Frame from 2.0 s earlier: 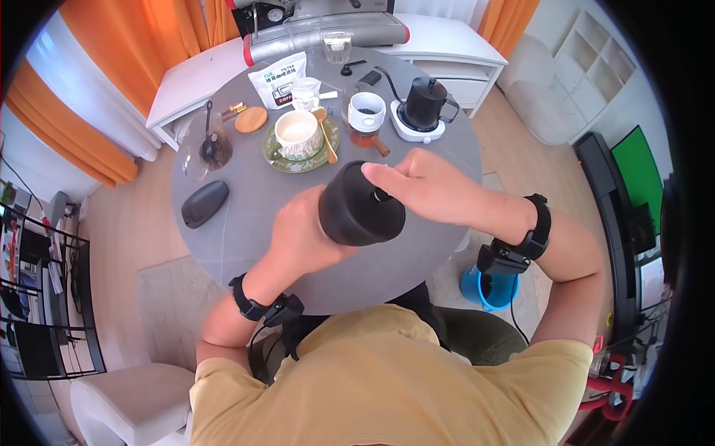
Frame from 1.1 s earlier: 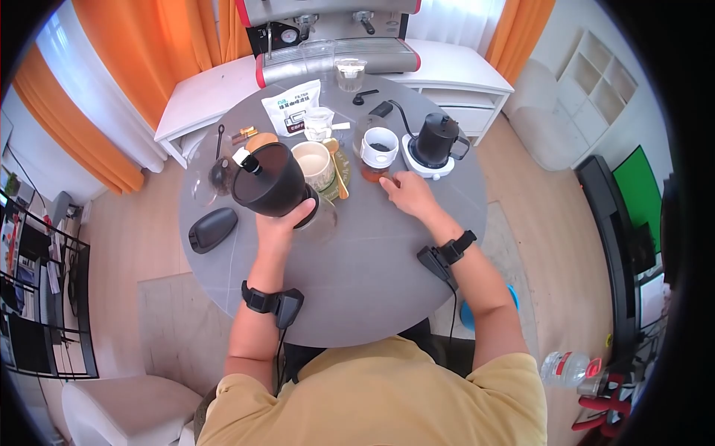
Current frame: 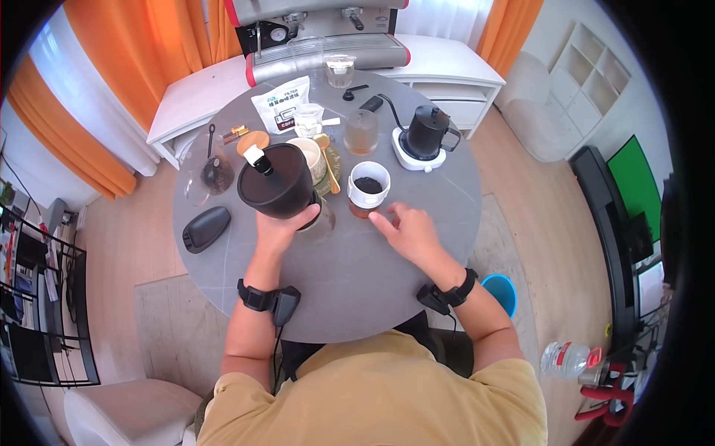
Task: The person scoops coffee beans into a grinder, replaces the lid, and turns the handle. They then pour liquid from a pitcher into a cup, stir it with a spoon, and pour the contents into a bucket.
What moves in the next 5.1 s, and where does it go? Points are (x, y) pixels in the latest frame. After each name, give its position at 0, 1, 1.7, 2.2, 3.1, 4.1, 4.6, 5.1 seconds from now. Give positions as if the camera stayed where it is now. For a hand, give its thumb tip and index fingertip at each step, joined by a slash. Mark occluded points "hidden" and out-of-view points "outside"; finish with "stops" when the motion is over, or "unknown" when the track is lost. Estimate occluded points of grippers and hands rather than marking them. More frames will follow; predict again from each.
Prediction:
black manual coffee grinder: (279, 184) (297, 228) (279, 218) (276, 229) (277, 230) (257, 186) stops
clear glass grinder jar: (316, 221) (360, 263) (358, 258) (360, 257) (363, 248) (431, 177) (395, 147) (375, 154)
left hand: (316, 209)/(295, 182) (342, 281)/(337, 210) (318, 265)/(321, 199) (324, 272)/(317, 205) (326, 268)/(316, 204) (290, 204)/(285, 175) (297, 208)/(289, 181) (296, 210)/(285, 181)
right hand: (376, 217)/(392, 226) (370, 227)/(329, 239) (388, 219)/(318, 247) (389, 239)/(321, 242) (381, 259)/(344, 221) (463, 156)/(422, 161) (394, 128)/(400, 130) (364, 160)/(379, 120)

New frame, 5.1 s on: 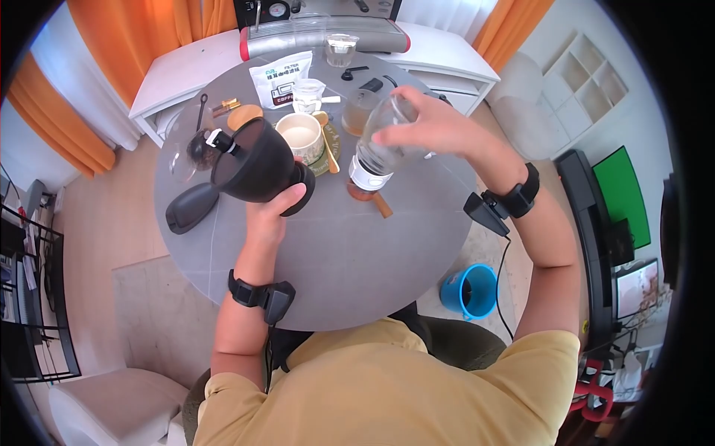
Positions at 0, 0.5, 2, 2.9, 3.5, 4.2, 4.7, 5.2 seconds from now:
black manual coffee grinder: (259, 164) hidden (282, 171) (282, 165) (315, 175) (312, 169) (299, 165) (308, 187)
clear glass grinder jar: (389, 134) (386, 135) (338, 235) (340, 220) (351, 240) (345, 233) (339, 228) (294, 220)
right hand: (382, 138)/(393, 100) (379, 149)/(394, 98) (363, 188)/(306, 217) (370, 190)/(312, 185) (377, 195)/(322, 204) (370, 189)/(315, 198) (365, 189)/(313, 202) (370, 197)/(315, 201)

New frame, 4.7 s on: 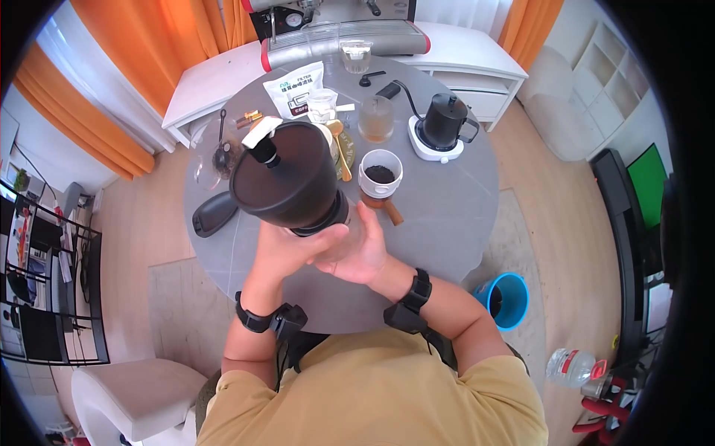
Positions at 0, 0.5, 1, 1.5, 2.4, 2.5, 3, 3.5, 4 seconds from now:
black manual coffee grinder: (289, 180) (300, 199) (210, 188) (231, 151) stops
clear glass grinder jar: (341, 236) (298, 228) (259, 220) (258, 186) stops
wood-handled glass pitcher with white coffee filter: (379, 180) (379, 180) (379, 180) (379, 180) (379, 180) (379, 180) (378, 186) (371, 205) (371, 204)
left hand: (343, 230)/(321, 183) (346, 252)/(330, 193) (265, 213)/(244, 193) (269, 172)/(251, 164) (371, 222)/(374, 227) (386, 216)/(391, 224) (385, 218)/(390, 225) (366, 242)/(372, 248) (364, 240)/(370, 249)
right hand: (363, 199)/(312, 212) (369, 207)/(315, 211) (311, 225)/(296, 251) (312, 229)/(304, 247) (381, 206)/(373, 227) (418, 191)/(408, 208) (484, 128)/(482, 131) (474, 114)/(469, 128) (473, 114)/(477, 130)

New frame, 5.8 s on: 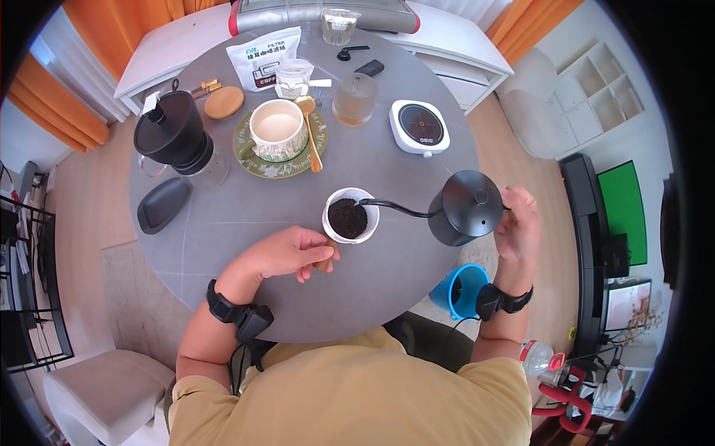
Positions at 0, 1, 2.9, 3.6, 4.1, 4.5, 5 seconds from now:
wood-handled glass pitcher with white coffee filter: (350, 217) (347, 219) (348, 220) (342, 222) (335, 226) (336, 225) (344, 221)
black gooseneck kettle: (465, 209) (459, 206) (474, 210) (457, 208) (469, 225) (475, 220) (464, 150)
right hand: (502, 188)/(513, 210) (497, 180)/(510, 207) (516, 190)/(517, 207) (498, 194)/(499, 207) (515, 207)/(516, 220) (523, 198)/(522, 215) (503, 149)/(505, 173)

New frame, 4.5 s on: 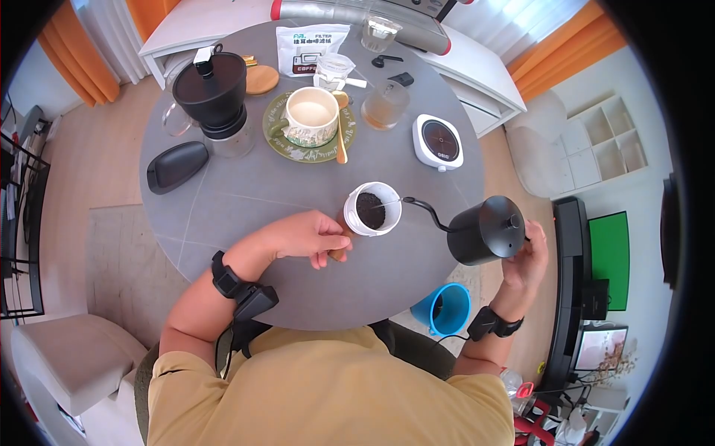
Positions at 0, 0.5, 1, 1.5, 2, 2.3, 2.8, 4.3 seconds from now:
wood-handled glass pitcher with white coffee filter: (371, 211) (370, 211) (370, 212) (371, 212) (369, 212) (371, 211) (392, 192) (404, 166)
black gooseneck kettle: (486, 231) (479, 170) (454, 132) stops
left hand: (347, 240)/(348, 250) (348, 242)/(349, 250) (350, 242)/(351, 251) (350, 246)/(351, 256) (328, 215)/(330, 224) (302, 173)/(309, 180) (295, 166)/(305, 171) (295, 154)/(298, 153)
right hand: (528, 220)/(526, 233) (514, 176)/(513, 197) (487, 137)/(483, 148) (477, 185)/(469, 191) (354, 255)/(343, 260) (366, 250)/(353, 254) (405, 223)/(390, 228) (422, 193)/(412, 196)

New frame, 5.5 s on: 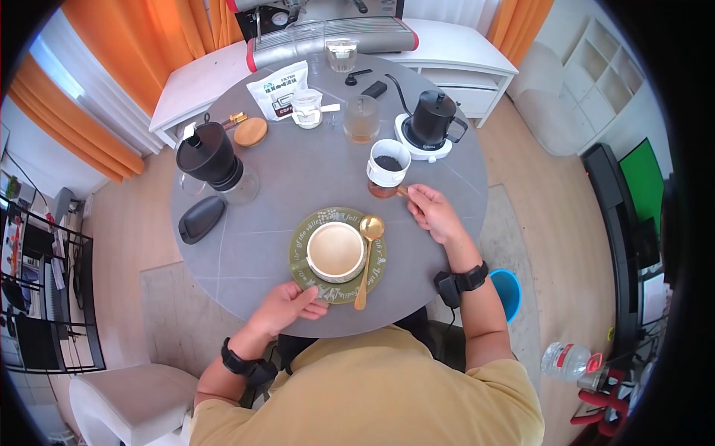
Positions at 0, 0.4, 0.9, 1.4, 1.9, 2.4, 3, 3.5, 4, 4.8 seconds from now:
wood-handled glass pitcher with white coffee filter: (387, 169) (387, 169) (388, 168) (388, 168) (373, 166) (339, 175) (338, 205) (335, 213) (332, 216) (337, 201)
left hand: (311, 288)/(320, 293) (274, 202)/(281, 211) (290, 188)/(296, 193) (294, 192)/(298, 196) (299, 189)/(298, 186) (355, 202)/(326, 149) (345, 237)/(334, 177) (336, 247)/(330, 185) (332, 249)/(326, 186) unknown
right hand: (410, 189)/(403, 194) (411, 188)/(403, 195) (409, 188)/(398, 197) (408, 188)/(399, 198) (398, 188)/(387, 197) (377, 198)/(363, 208) (381, 218)/(368, 219) (380, 219)/(369, 219) (381, 219)/(373, 217) (387, 204)/(382, 200)

